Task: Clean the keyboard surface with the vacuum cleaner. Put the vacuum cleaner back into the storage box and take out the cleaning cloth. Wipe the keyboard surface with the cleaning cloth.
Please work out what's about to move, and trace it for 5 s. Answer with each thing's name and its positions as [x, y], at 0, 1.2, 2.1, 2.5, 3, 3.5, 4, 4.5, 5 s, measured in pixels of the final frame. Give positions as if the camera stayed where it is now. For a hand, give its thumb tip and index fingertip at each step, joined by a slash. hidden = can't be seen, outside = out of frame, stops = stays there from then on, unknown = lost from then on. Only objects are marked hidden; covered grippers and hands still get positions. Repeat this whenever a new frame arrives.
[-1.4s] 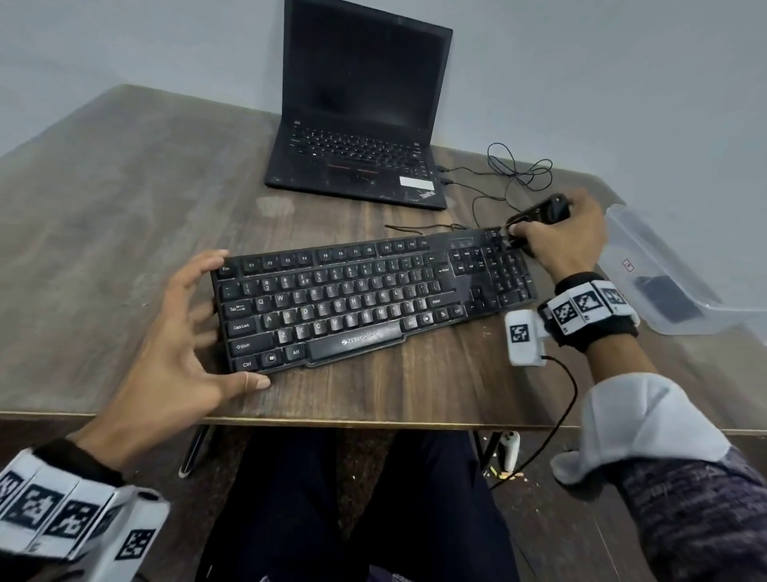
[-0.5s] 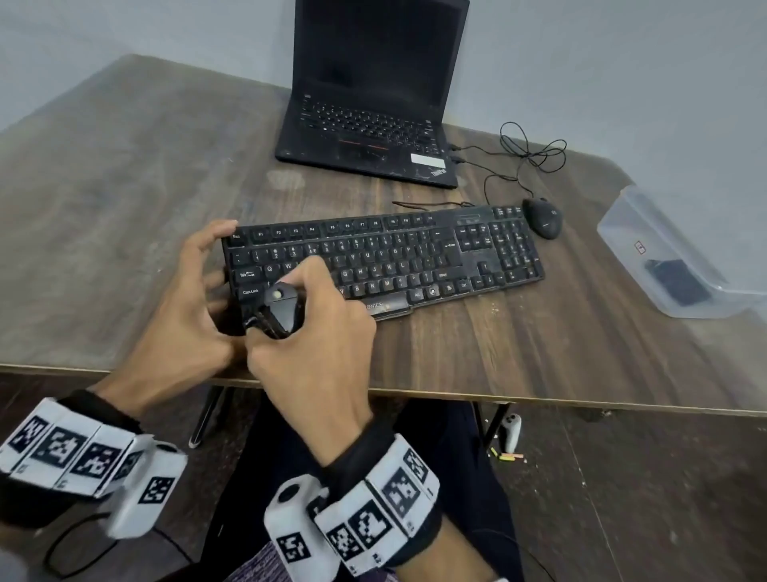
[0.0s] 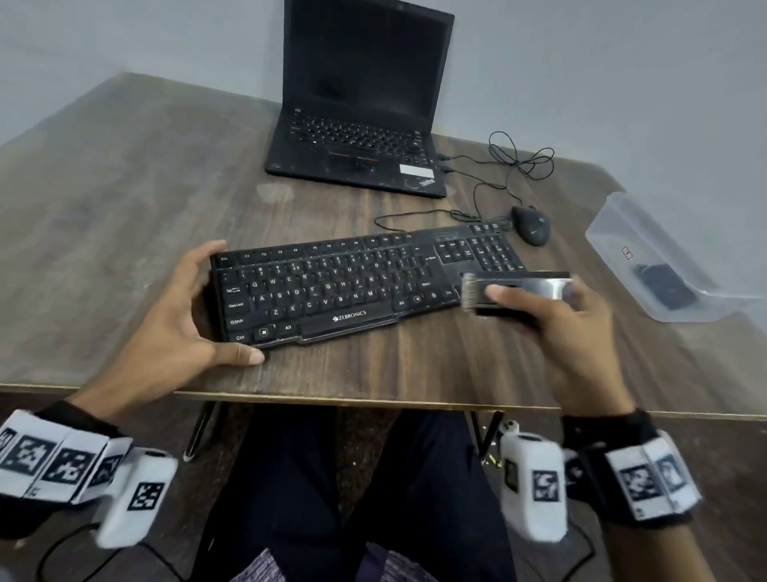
black wired keyboard: [374, 284] [408, 273] [409, 271] [410, 273] [405, 273] [406, 270] [372, 279] [361, 283] [361, 290]
small black handheld vacuum cleaner: [518, 292] [648, 325] [674, 336] [653, 349] stops
black cleaning cloth: [665, 286] [665, 286] [665, 286] [665, 286] [663, 280] [687, 269] [583, 261] [372, 257] [390, 256]
left hand: [266, 366]/[237, 245] [414, 328]/[396, 238] [417, 319]/[403, 249] [407, 325]/[407, 254] [397, 322]/[404, 256] [413, 320]/[405, 244] [284, 325]/[272, 236] [243, 354]/[244, 221] [266, 390]/[207, 246]
right hand: [493, 295]/[511, 280] [629, 318]/[654, 308] [666, 329]/[673, 317] [710, 293]/[705, 293] [671, 274]/[640, 261] [697, 257]/[702, 249] [591, 248]/[578, 240] [382, 258]/[366, 255] [381, 257]/[378, 251]

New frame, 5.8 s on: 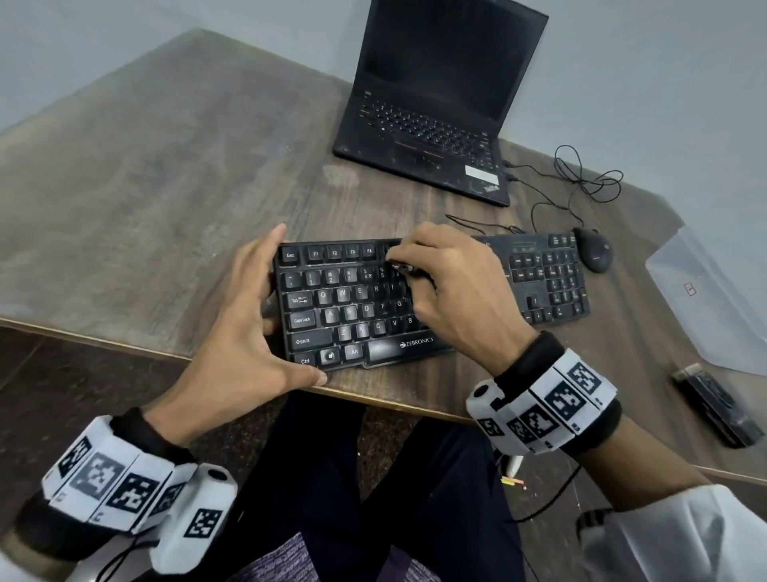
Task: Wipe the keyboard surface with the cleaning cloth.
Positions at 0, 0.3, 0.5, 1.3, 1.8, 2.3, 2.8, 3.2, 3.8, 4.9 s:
black wired keyboard: [425, 300] [444, 294] [457, 297] [439, 301] [432, 302] [447, 289] [441, 312] [446, 295] [450, 297] [447, 302]
black cleaning cloth: [399, 270] [305, 276] [333, 276] [536, 248] [417, 243] [291, 250] [385, 237] [305, 246] [337, 285] [328, 311]
left hand: [329, 383]/[294, 232] [327, 384]/[293, 232] [330, 387]/[303, 234] [333, 388]/[302, 234] [328, 386]/[303, 236] [328, 380]/[268, 221] [327, 377]/[282, 222] [325, 371]/[281, 224] [325, 375]/[277, 228] [307, 309]/[297, 249]
right hand: [417, 270]/[394, 258] [336, 279]/[311, 273] [366, 278]/[337, 269] [535, 243]/[527, 245] [417, 242]/[403, 244] [323, 261]/[287, 258] [371, 238]/[379, 244] [326, 267]/[304, 256] [322, 281]/[300, 266] [328, 378]/[301, 323]

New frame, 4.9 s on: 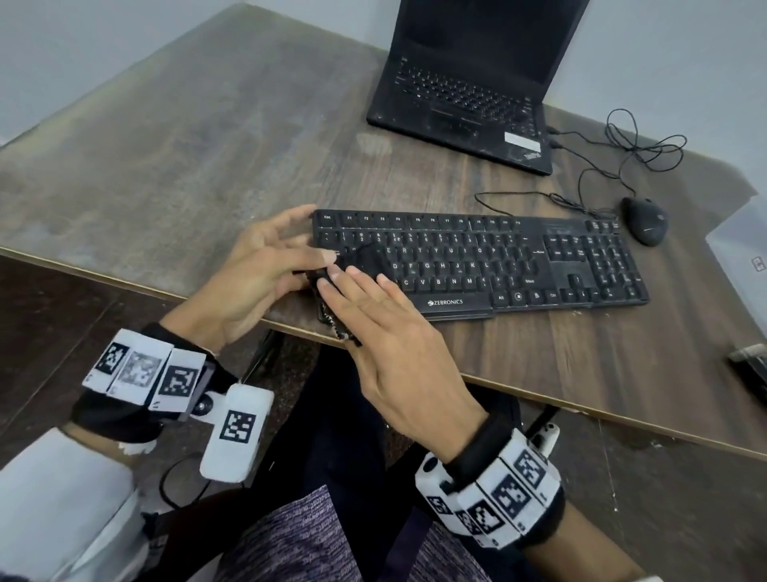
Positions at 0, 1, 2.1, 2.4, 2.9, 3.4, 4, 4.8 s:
black wired keyboard: [477, 264] [484, 264] [475, 243] [476, 243] [466, 239] [468, 240] [473, 240] [495, 232]
black cleaning cloth: [357, 270] [400, 295] [503, 275] [496, 255] [495, 248] [423, 242] [354, 242] [335, 188]
left hand: [337, 267]/[329, 211] [325, 251]/[333, 214] [327, 212]/[343, 208] [324, 208]/[341, 202] [319, 209]/[337, 198] [318, 208]/[336, 198] [318, 211]/[338, 206] [318, 219]/[338, 206]
right hand: [355, 334]/[330, 280] [387, 356]/[371, 299] [504, 314]/[501, 264] [487, 278]/[494, 242] [508, 260]/[515, 221] [400, 280]/[410, 241] [388, 294]/[347, 266] [381, 230]/[338, 205]

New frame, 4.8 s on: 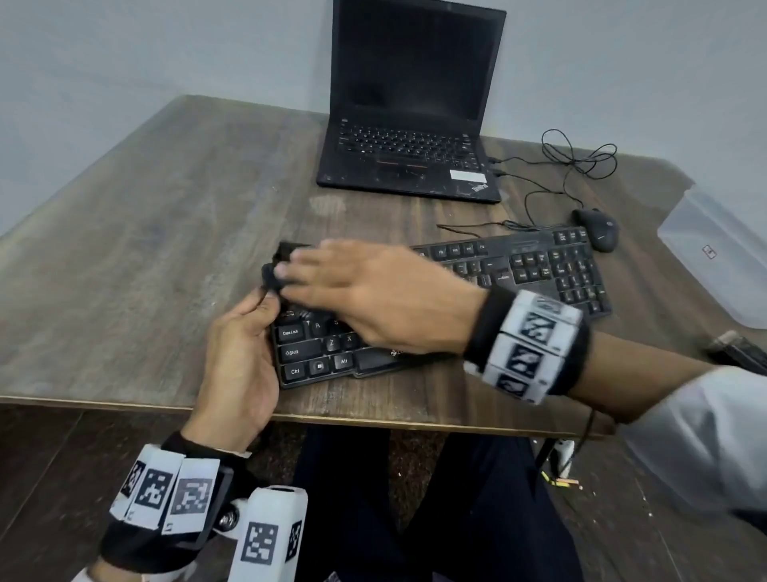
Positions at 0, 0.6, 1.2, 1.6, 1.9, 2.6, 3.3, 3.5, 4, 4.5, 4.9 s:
black wired keyboard: [453, 276] [437, 328] [441, 313] [441, 317] [438, 317] [435, 313] [443, 315] [443, 313] [409, 317] [415, 322] [453, 325]
black cleaning cloth: [288, 266] [378, 291] [513, 298] [407, 250] [432, 271] [503, 265] [522, 341] [461, 354] [508, 305] [488, 275] [487, 279]
left hand: [278, 296]/[296, 279] [288, 293]/[303, 281] [284, 292]/[290, 281] [284, 291]/[299, 280] [284, 291]/[301, 283] [285, 288]/[300, 280] [291, 291]/[305, 282] [287, 290]/[301, 282] [257, 290]/[276, 282] [344, 301]/[312, 294] [500, 390]/[458, 296]
right hand: [340, 299]/[294, 281] [420, 316]/[373, 307] [558, 317]/[510, 301] [456, 284]/[407, 268] [479, 298]/[432, 284] [521, 293]/[493, 270] [519, 393]/[503, 360] [452, 417]/[434, 372] [542, 301]/[520, 275] [495, 292]/[475, 277] [501, 290]/[473, 281]

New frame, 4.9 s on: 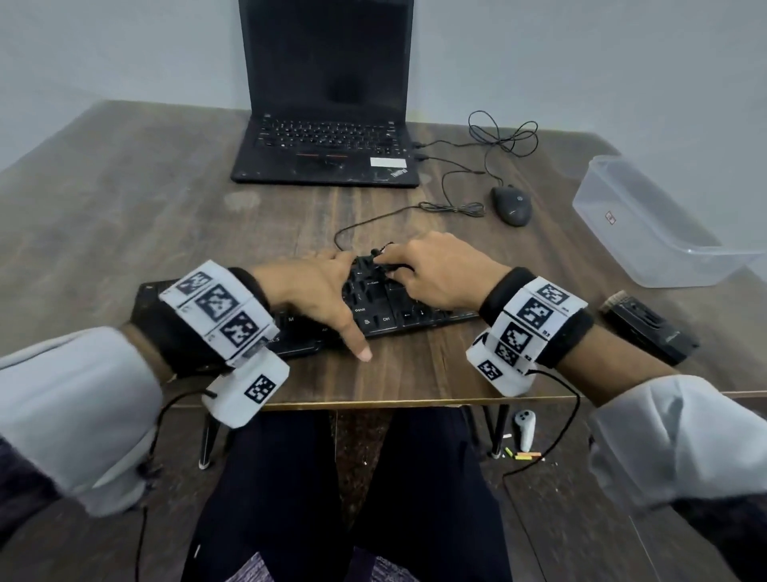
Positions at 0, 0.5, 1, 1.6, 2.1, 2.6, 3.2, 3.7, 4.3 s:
black wired keyboard: [342, 306] [310, 302] [303, 306] [305, 305] [304, 308] [310, 310] [305, 310] stops
black cleaning cloth: [382, 259] [447, 247] [354, 258] [474, 234] [453, 274] [484, 236] [517, 287] [413, 332] [500, 288]
left hand: [375, 363]/[358, 279] [368, 371]/[352, 252] [365, 372]/[348, 250] [368, 372]/[347, 246] [368, 373]/[350, 249] [367, 379]/[354, 250] [366, 372]/[345, 253] stops
right hand: [393, 269]/[373, 263] [461, 260]/[442, 250] [379, 279]/[354, 263] [469, 240]/[464, 231] [461, 279]/[449, 279] [483, 246]/[482, 241] [513, 298]/[506, 286] [411, 341]/[404, 325] [504, 290]/[498, 284]

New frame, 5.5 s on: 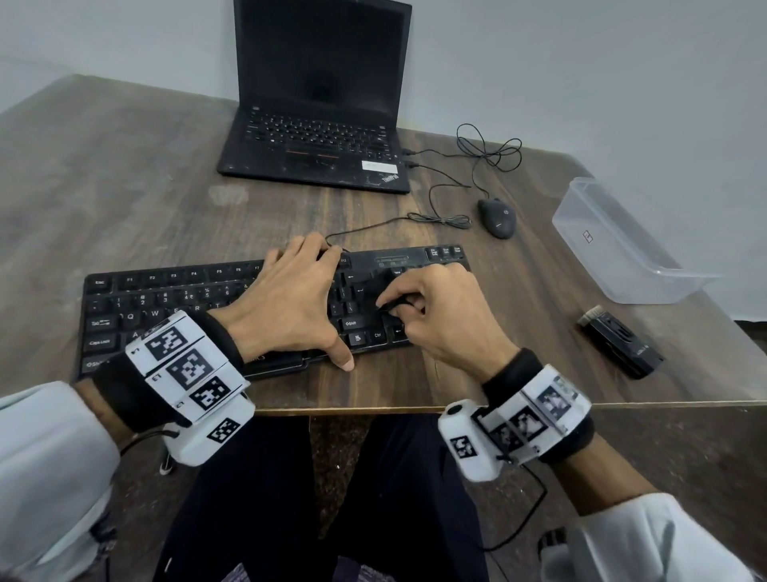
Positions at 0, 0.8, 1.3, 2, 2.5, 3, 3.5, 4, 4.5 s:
black wired keyboard: [290, 314] [290, 314] [289, 314] [288, 316] [307, 316] [287, 321] [281, 316] [270, 319] [274, 333]
black cleaning cloth: [393, 306] [381, 301] [370, 250] [417, 262] [413, 268] [397, 252] [256, 261] [131, 272] [61, 316]
left hand: [361, 377]/[339, 262] [359, 378]/[337, 261] [357, 380]/[339, 261] [358, 378]/[337, 257] [353, 371]/[332, 270] [145, 409]/[151, 287] [144, 410]/[108, 244] [150, 395]/[46, 247] [4, 339]/[21, 279]
right hand: [399, 312]/[378, 306] [403, 327]/[384, 330] [370, 273]/[362, 267] [434, 284]/[422, 281] [418, 258]/[407, 248] [400, 256]/[397, 257] [255, 263]/[241, 263] [128, 273]/[107, 274] [75, 314]/[53, 310]

